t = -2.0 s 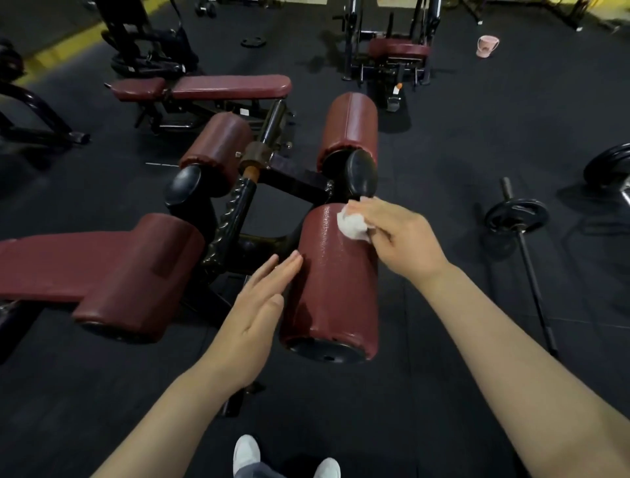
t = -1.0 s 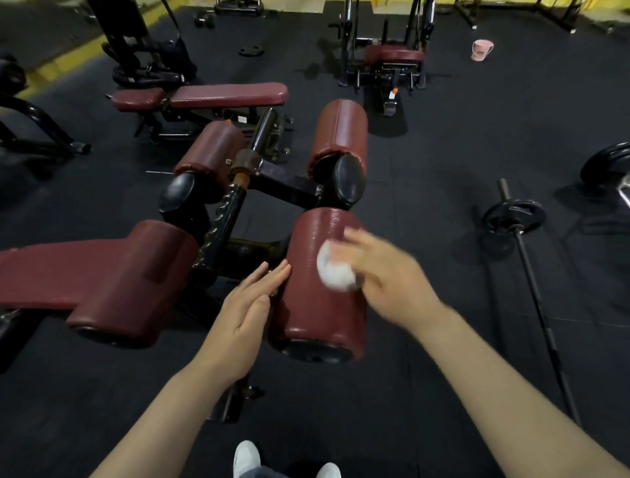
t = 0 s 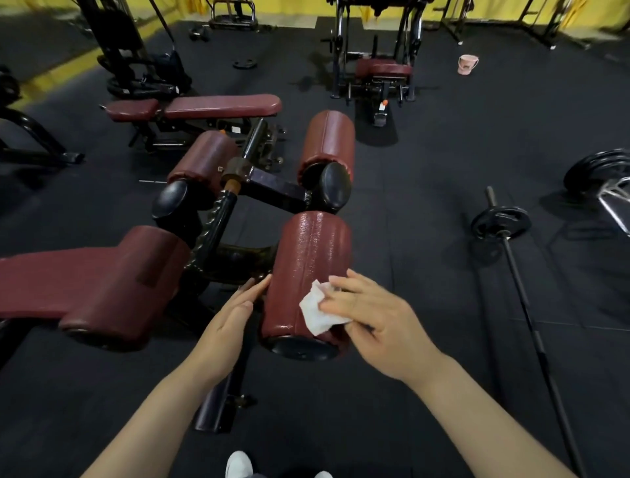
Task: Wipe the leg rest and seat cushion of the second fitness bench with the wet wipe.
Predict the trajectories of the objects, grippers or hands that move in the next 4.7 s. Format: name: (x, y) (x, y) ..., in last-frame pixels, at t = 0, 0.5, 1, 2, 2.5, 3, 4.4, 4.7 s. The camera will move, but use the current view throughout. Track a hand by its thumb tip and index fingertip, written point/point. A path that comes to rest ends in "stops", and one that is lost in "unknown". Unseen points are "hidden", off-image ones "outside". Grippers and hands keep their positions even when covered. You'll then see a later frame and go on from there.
white wet wipe: (319, 309) (370, 270) (424, 277) (401, 150) (336, 108) (332, 115) (337, 153) (340, 119)
large maroon roller pad: (308, 284) (312, 284) (292, 282) stops
left hand: (249, 299)/(273, 276) (257, 283)/(273, 250) (338, 238)/(350, 199) (327, 159)/(309, 139) (331, 144)/(324, 134) (315, 156)/(313, 145) (294, 163)/(299, 146) (309, 157)/(312, 140)
right hand: (352, 311)/(321, 301) (381, 279)/(367, 263) (440, 275)/(425, 275) (411, 147)/(402, 143) (349, 113)/(333, 112) (347, 121)/(329, 124) (355, 154)/(337, 155) (356, 121)/(338, 124)

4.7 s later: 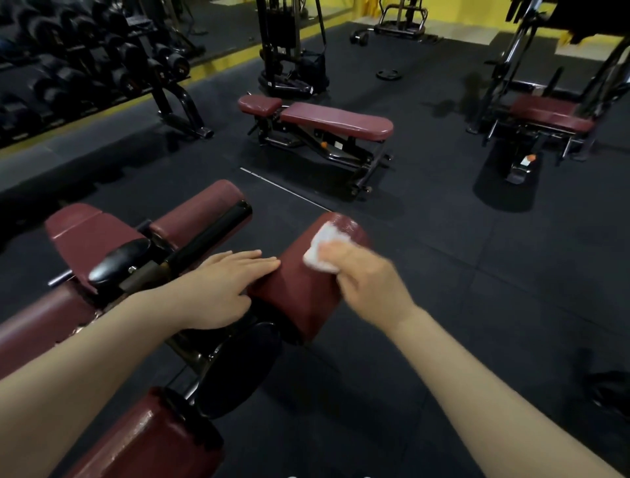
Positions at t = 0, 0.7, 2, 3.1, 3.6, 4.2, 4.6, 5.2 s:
white wet wipe: (325, 247) (345, 235) (341, 237) (279, 305) (294, 288) (294, 308) (138, 417) outside
large maroon roller pad: (308, 277) (308, 277) (308, 278) (316, 267) (317, 267) stops
left hand: (238, 298)/(281, 258) (234, 284)/(277, 256) (229, 284)/(277, 249) (227, 292)/(268, 257) (232, 288)/(279, 252) (186, 322)/(229, 266) outside/(23, 396) outside
right hand: (346, 259)/(322, 250) (367, 247)/(346, 231) (362, 249)/(337, 235) (313, 310)/(282, 303) (320, 299)/(294, 291) (308, 302)/(289, 299) (163, 395)/(124, 409) outside

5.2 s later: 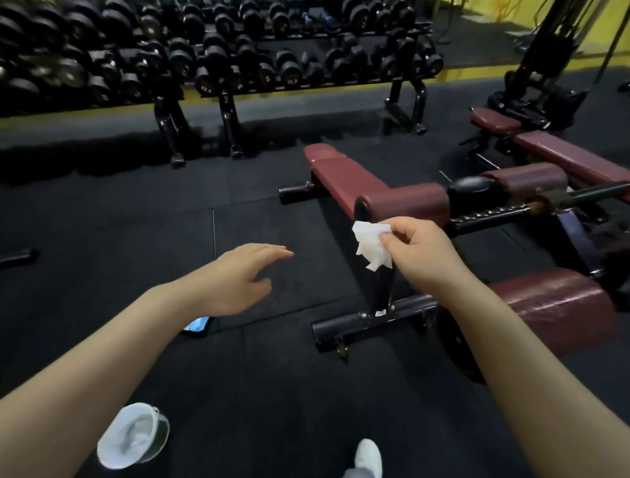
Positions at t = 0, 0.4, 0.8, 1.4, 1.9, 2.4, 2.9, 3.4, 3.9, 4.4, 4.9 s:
white wet wipe: (372, 243) (341, 225) (355, 194) (385, 195) (408, 196) (421, 188) (428, 179) (417, 175) (428, 193) (412, 185) (413, 188)
small maroon roller pad: (406, 205) (406, 205) (406, 205) (406, 205) (406, 205) (394, 203) stops
left hand: (265, 278)/(295, 248) (266, 245)/(291, 223) (290, 208)/(314, 191) (337, 192)/(357, 191) (359, 196)/(374, 207) (362, 185)/(381, 186) (372, 174)/(398, 179) (373, 176)/(399, 175) (379, 177)/(411, 181) (366, 183)/(401, 182) (366, 182)/(403, 180)
right hand: (385, 233)/(369, 234) (354, 219)/(343, 219) (365, 196)/(355, 188) (392, 202)/(387, 187) (415, 203)/(410, 189) (427, 193)/(427, 183) (423, 192)/(422, 176) (419, 191)/(411, 175) (427, 211)/(428, 192) (417, 197)/(415, 179) (420, 197)/(415, 186)

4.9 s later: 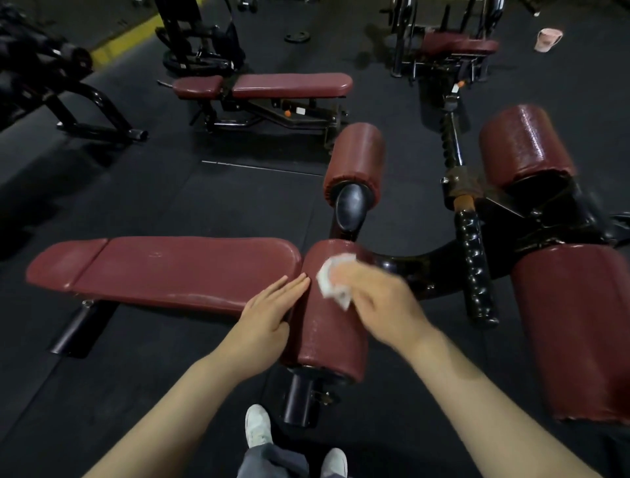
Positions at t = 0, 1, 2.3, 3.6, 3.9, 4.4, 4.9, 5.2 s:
white wet wipe: (336, 278) (329, 313) (335, 355) (305, 315) (292, 357) (311, 360) (313, 353) (343, 237)
left hand: (272, 327)/(308, 275) (275, 327)/(308, 281) (290, 310)/(321, 279) (271, 298)/(298, 286) (284, 310)/(309, 288) (269, 318)/(298, 301) (283, 308)/(309, 286) (278, 308)/(304, 288)
right hand: (359, 283)/(334, 273) (358, 319)/(334, 301) (343, 361)/(337, 363) (315, 317)/(310, 321) (301, 348)/(301, 352) (320, 353)/(322, 358) (320, 359)/(323, 364) (352, 231)/(352, 239)

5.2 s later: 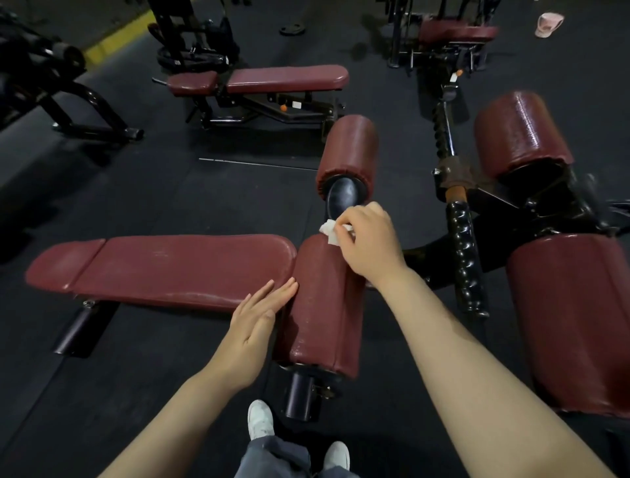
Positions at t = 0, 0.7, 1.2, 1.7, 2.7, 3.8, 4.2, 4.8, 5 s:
white wet wipe: (334, 232) (315, 339) (278, 250) (283, 235) (310, 154) (333, 128) (325, 155) (336, 149) (364, 123)
small maroon roller pad: (322, 306) (326, 298) (355, 324) stops
left hand: (267, 306)/(295, 285) (252, 289)/(292, 284) (202, 258)/(232, 236) (210, 234)/(240, 213) (264, 174)/(282, 158) (294, 158)/(309, 137) (305, 170)/(324, 139) (307, 178)/(323, 143) (308, 181)/(322, 143)
right hand: (343, 226)/(343, 233) (323, 332)/(324, 337) (286, 246)/(281, 246) (294, 240)/(286, 233) (315, 144)/(310, 147) (336, 125)/(333, 132) (330, 154)/(326, 161) (342, 144)/(338, 148) (372, 116)/(367, 118)

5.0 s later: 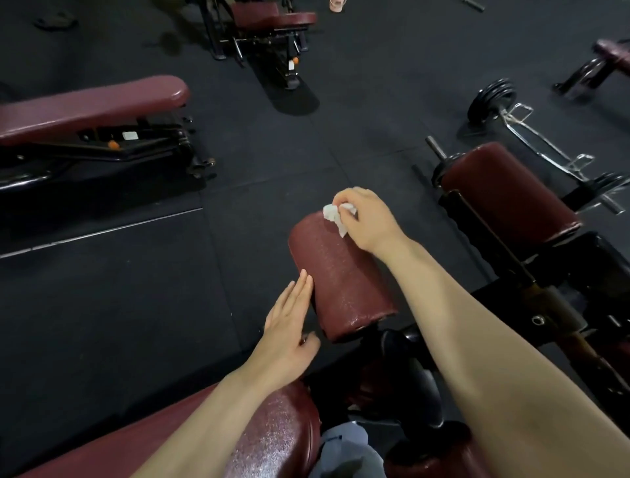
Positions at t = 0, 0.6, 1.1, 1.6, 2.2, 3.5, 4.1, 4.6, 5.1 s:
white wet wipe: (338, 217) (337, 218) (342, 210) (340, 247) (347, 230) (334, 212) (327, 211) (345, 219) (354, 275)
left hand: (312, 332)/(309, 274) (303, 329)/(304, 277) (306, 320)/(320, 259) (290, 338)/(304, 278) (306, 319)/(322, 256) (289, 313)/(306, 255) (295, 320)/(321, 259) (309, 296)/(336, 240) (285, 340)/(298, 281)
right hand: (346, 207)/(338, 209) (346, 211)/(340, 214) (352, 204)/(344, 207) (352, 238)/(343, 241) (357, 224)/(350, 225) (347, 205)/(338, 206) (338, 202)/(330, 204) (354, 211)/(347, 213) (366, 264)/(360, 266)

